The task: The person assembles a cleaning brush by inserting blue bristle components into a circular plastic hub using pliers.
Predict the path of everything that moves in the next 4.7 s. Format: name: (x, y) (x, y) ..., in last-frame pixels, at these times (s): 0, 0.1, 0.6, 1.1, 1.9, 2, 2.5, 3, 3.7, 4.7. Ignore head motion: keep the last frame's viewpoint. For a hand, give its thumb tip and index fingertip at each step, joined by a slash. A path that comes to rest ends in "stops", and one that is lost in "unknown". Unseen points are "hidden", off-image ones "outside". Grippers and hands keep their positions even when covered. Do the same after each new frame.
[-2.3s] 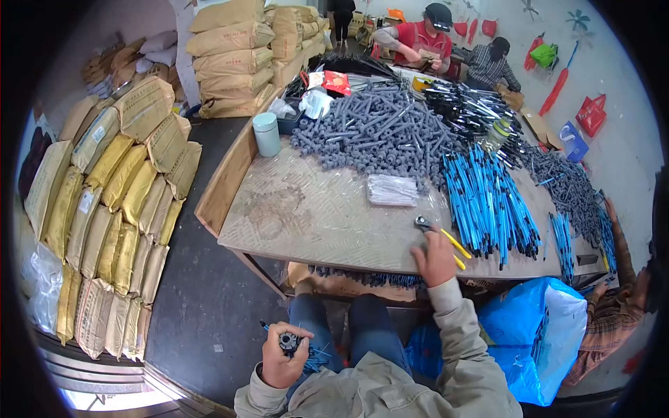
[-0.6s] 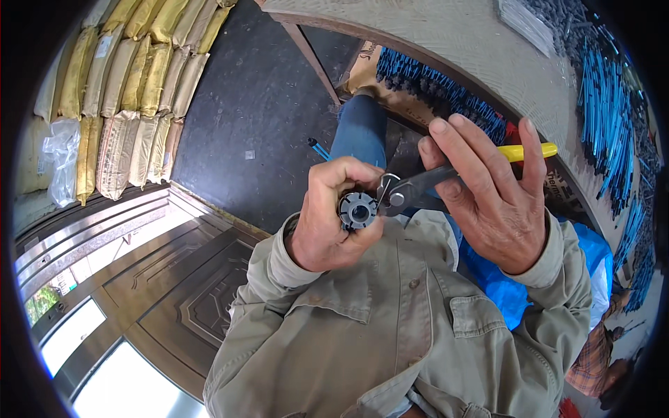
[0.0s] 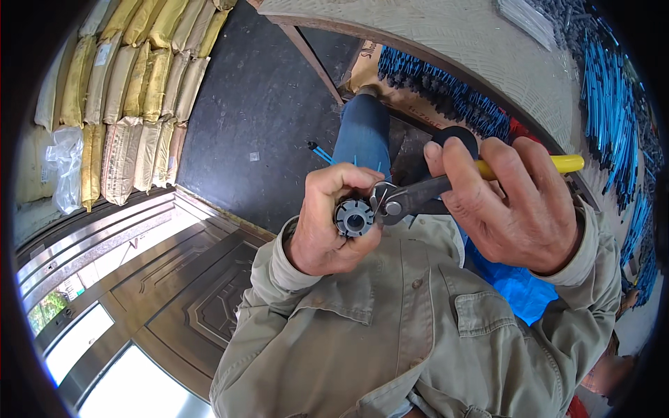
yellow-handled pliers: (444, 186) (443, 175) (450, 187) (450, 192) (445, 179) (442, 180) (439, 140) (406, 146) (412, 147) (440, 196)
left hand: (375, 214)/(360, 178) (376, 209)/(360, 173) (390, 218)/(381, 189) (379, 217)/(372, 179) (372, 214)/(362, 171) (373, 211)/(360, 170) (385, 214)/(373, 176) (376, 213)/(356, 171) (375, 211)/(364, 192) (381, 213)/(373, 185)
right hand: (468, 187)/(461, 164) (460, 176)/(456, 151) (460, 191)/(448, 155) (475, 179)/(464, 156) (466, 178)/(443, 144) (465, 175)/(439, 141) (410, 199)/(407, 174) (382, 209)/(387, 191) (387, 198)/(384, 173) (477, 196)/(460, 178)

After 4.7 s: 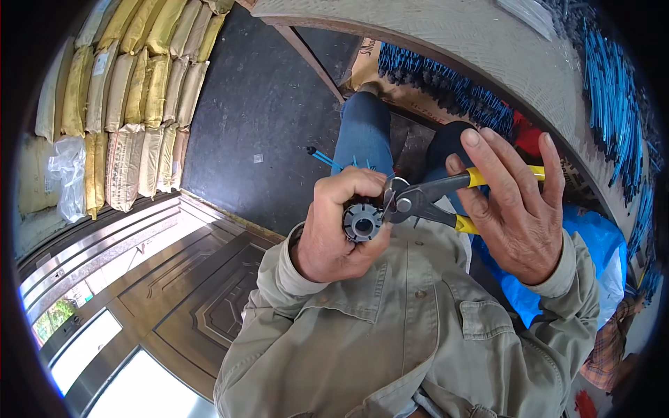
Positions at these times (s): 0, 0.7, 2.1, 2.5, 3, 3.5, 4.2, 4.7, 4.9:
yellow-handled pliers: (444, 194) (440, 189) (363, 133) (356, 140) (339, 134) (429, 179) (430, 182) (448, 147) (445, 148)
blue rib bundle with grey hub: (361, 217) (352, 214) (311, 217) (318, 219) (301, 209) (339, 196) (360, 193) (358, 185) (358, 182)
left hand: (384, 214)/(373, 186) (375, 209)/(362, 180) (345, 208)/(326, 195) (352, 212)/(339, 199) (336, 199)/(311, 179) (369, 188)/(355, 174) (386, 194)/(370, 174) (379, 187)/(364, 168) (374, 182)/(361, 166)
right hand: (482, 193)/(464, 175) (475, 184)/(471, 173) (362, 192)/(349, 163) (356, 203)/(342, 169) (335, 194)/(328, 161) (449, 181)/(437, 156) (434, 174)/(432, 158) (436, 102)/(445, 100) (434, 109)/(445, 105)

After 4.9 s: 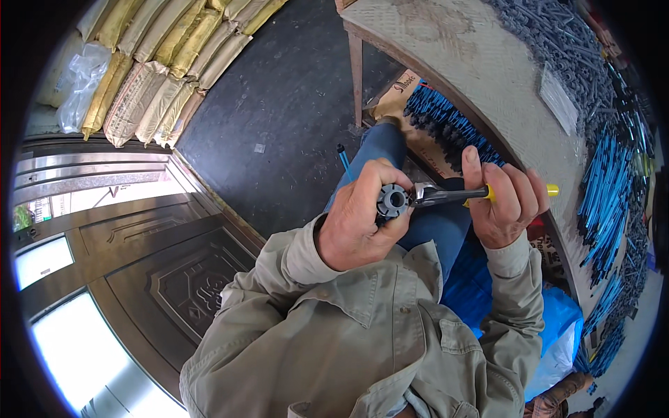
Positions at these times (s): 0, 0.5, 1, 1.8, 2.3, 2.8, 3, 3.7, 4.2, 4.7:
yellow-handled pliers: (468, 194) (467, 242) (465, 243) (457, 239) (458, 238) (464, 212) (469, 208) (461, 211) (473, 220) (466, 221)
blue rib bundle with grey hub: (390, 199) (400, 227) (402, 222) (387, 225) (393, 224) (422, 186) (429, 191) (396, 222) (388, 225) (388, 219)
left hand: (401, 204)/(400, 186) (414, 244)/(434, 209) (389, 256)/(430, 211) (377, 268)/(405, 220) (384, 264)/(409, 214) (418, 202)/(430, 168) (430, 206)/(436, 168) (419, 263)/(414, 200) (411, 269)/(432, 204) (420, 252)/(438, 206)
right hand: (467, 161)/(482, 162) (487, 266)/(486, 262) (497, 245)/(483, 270) (476, 244)/(477, 269) (474, 274)/(463, 266) (425, 216)/(438, 204) (428, 214)/(446, 207) (418, 240)/(433, 219) (471, 213)/(474, 200) (461, 196)/(463, 198)

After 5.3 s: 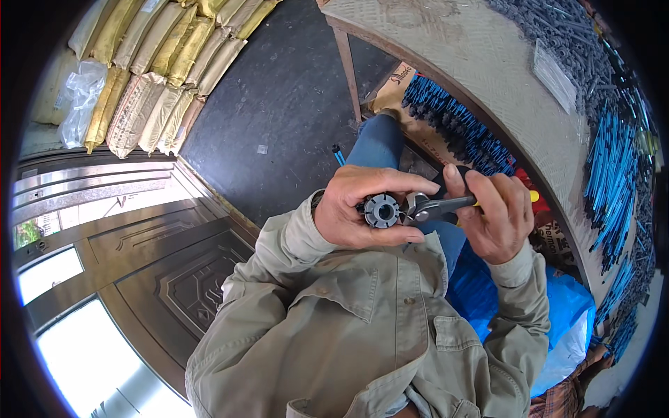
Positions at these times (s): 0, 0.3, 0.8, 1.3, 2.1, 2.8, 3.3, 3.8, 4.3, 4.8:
yellow-handled pliers: (455, 205) (463, 240) (445, 233) (444, 230) (441, 220) (456, 201) (457, 176) (461, 186) (467, 179) (441, 193)
blue rib bundle with grey hub: (378, 208) (386, 225) (372, 215) (369, 208) (372, 200) (379, 208) (365, 196) (425, 241) (424, 217) (341, 201)
left hand: (412, 242)/(427, 189) (416, 265)/(442, 204) (393, 275)/(419, 211) (393, 269)/(417, 203) (398, 255)/(418, 190) (418, 244)/(427, 182) (402, 254)/(401, 152) (453, 260)/(444, 181) (430, 223)/(438, 193) (382, 208)/(370, 193)
right hand: (452, 191)/(467, 186) (477, 273)/(481, 229) (474, 250)/(479, 217) (471, 267)/(473, 215) (472, 248)/(462, 212) (487, 196)/(487, 167) (438, 197)/(447, 186) (414, 209)/(414, 199) (424, 203)/(427, 192) (450, 153)/(462, 146)

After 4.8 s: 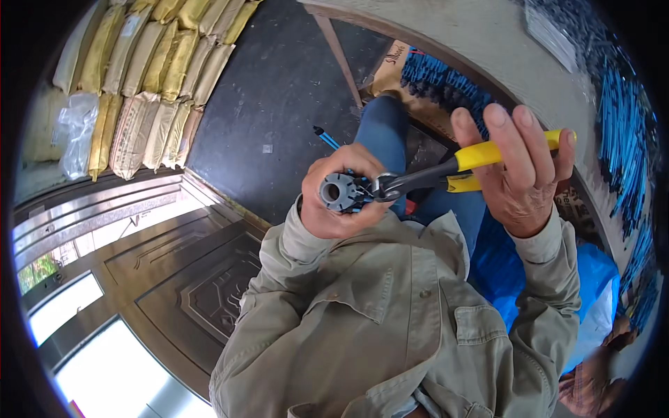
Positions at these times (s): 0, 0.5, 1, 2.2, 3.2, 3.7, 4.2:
yellow-handled pliers: (450, 170) (458, 178) (470, 213) (465, 220) (443, 206) (451, 192) (449, 192)
blue rib bundle with grey hub: (345, 191) (355, 187) (371, 195) (384, 195) (358, 195) (370, 191) (367, 181)
left hand: (389, 193)/(374, 179) (394, 197)/(383, 184) (401, 219)/(401, 183) (408, 233)/(418, 183) (392, 247)/(404, 180) (417, 235)/(412, 172) (405, 227)/(397, 165)
right hand: (454, 126)/(465, 117) (460, 132)/(477, 137) (477, 237)/(480, 211) (484, 236)/(470, 190) (477, 232)/(463, 202) (495, 209)/(501, 189) (467, 218)/(478, 199)

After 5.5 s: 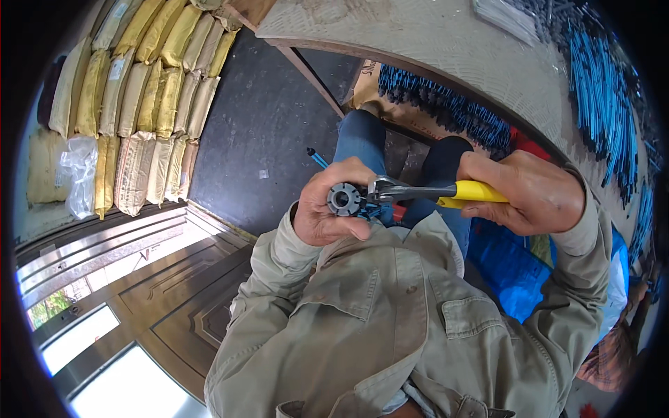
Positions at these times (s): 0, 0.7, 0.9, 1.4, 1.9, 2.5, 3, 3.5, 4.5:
yellow-handled pliers: (439, 192) (502, 54) stops
blue rib bundle with grey hub: (349, 200) (274, 178) (313, 194) (352, 195) (348, 189) (372, 191) (359, 192) (363, 225) (371, 245)
left hand: (361, 248)/(371, 184) (162, 191)/(184, 137) (199, 174)/(217, 143) (314, 158)/(336, 157) (334, 193)/(354, 161) (382, 192)/(369, 169) (347, 192)/(352, 180) (351, 219)/(364, 207) (350, 278)/(363, 244)
right hand: (467, 219)/(465, 194) (509, 77)/(520, 55) (457, 113)/(463, 56) (356, 217)/(349, 184) (360, 228)/(359, 194) (384, 187)/(383, 178) (413, 160)/(369, 134) (408, 208)/(363, 182) (391, 224)/(387, 219)

